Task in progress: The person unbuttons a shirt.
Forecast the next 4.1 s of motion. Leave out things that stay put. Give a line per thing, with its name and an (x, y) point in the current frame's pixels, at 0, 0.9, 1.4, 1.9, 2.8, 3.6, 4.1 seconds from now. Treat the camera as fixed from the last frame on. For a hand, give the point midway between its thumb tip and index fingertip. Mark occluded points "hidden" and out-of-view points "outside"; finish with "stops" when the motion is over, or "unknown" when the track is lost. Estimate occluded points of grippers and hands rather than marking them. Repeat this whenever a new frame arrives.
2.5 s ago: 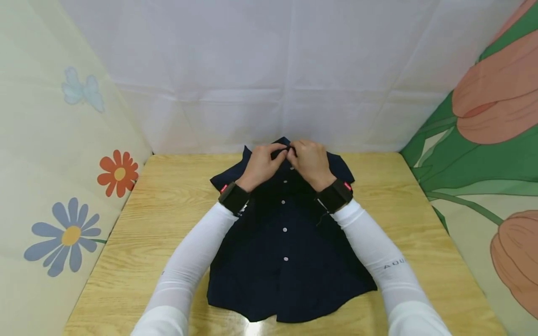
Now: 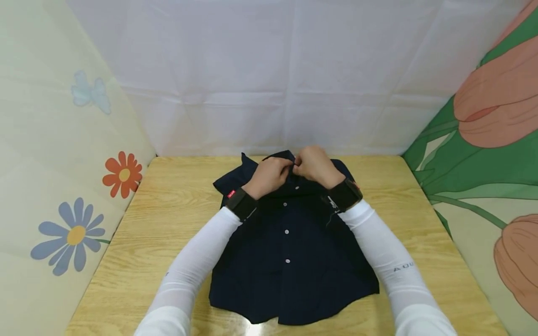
right hand: (290, 170) (285, 161) (282, 161) (282, 162) (282, 164) (284, 166) (283, 169)

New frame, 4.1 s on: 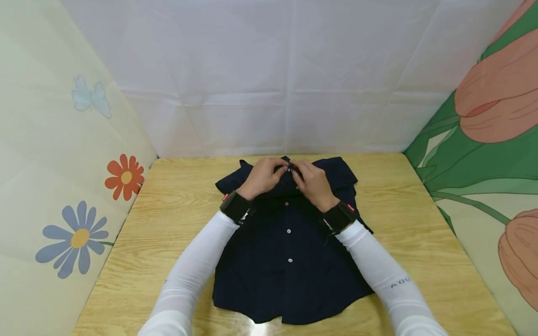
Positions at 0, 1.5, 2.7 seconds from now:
right hand: (284, 168) (289, 155) unknown

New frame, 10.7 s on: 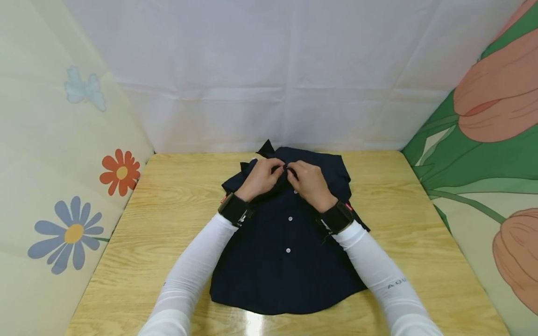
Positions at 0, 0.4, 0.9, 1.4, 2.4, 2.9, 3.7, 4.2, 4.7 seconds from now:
left hand: (278, 167) (276, 167) (277, 170) (277, 173) (276, 176) (274, 180) (279, 176) stops
right hand: (280, 168) (279, 168) (279, 170) (279, 170) (278, 177) (276, 180) (279, 177) stops

